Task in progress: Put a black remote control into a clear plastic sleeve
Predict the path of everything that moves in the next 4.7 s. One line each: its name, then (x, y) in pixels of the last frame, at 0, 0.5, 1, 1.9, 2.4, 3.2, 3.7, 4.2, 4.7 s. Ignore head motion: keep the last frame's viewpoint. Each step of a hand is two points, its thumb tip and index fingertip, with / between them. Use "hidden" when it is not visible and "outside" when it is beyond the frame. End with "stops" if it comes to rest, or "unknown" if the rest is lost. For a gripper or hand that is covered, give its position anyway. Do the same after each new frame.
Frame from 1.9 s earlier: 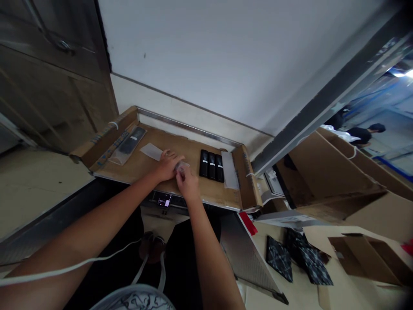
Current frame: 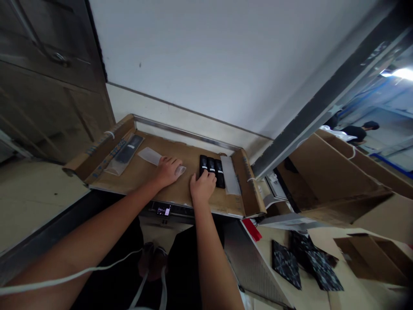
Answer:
black remote control: (203, 169) (194, 170) (201, 174) (195, 182) (194, 181) stops
right hand: (196, 174)/(201, 171) (189, 177)/(198, 177) (201, 180)/(204, 184) (201, 187)/(203, 191) (201, 184)/(202, 188) (197, 179)/(198, 185) stops

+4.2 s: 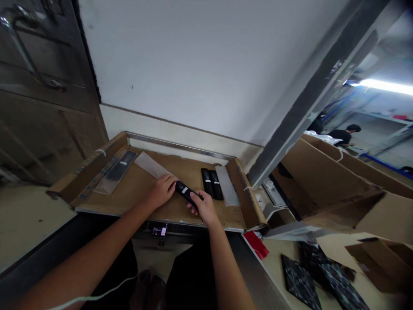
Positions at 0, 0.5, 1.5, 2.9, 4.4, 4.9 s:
clear plastic sleeve: (156, 171) (157, 170) (175, 173) (173, 173) (174, 179) (173, 181)
black remote control: (188, 194) (187, 194) (181, 185) (179, 182) (173, 177) (173, 178)
left hand: (174, 183)/(178, 182) (173, 184)/(178, 184) (183, 190)/(185, 188) (179, 187)/(180, 188) (181, 195)/(181, 195) (172, 182)/(172, 184)
right hand: (191, 193)/(193, 198) (189, 193)/(192, 198) (187, 187)/(184, 186) (182, 192)/(182, 188) (181, 190)/(180, 190) (179, 196)/(178, 192)

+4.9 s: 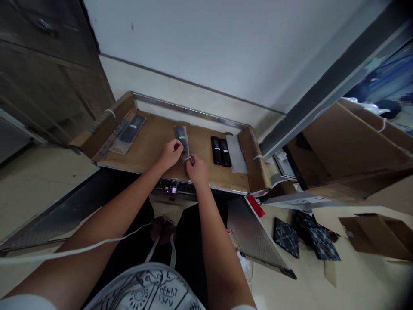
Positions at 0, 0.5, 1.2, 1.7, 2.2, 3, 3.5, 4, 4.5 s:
left hand: (181, 147)/(182, 148) (181, 149)/(183, 148) (181, 158)/(181, 155) (180, 158)/(182, 155) (180, 157)/(185, 154) (182, 155)/(185, 155) (183, 157)/(187, 156) (184, 151)/(180, 155) (194, 151)/(196, 142)
right hand: (188, 161)/(187, 157) (197, 164)/(195, 161) (199, 160)/(198, 160) (199, 161)/(198, 160) (199, 161)/(198, 160) (199, 161)/(198, 160) stops

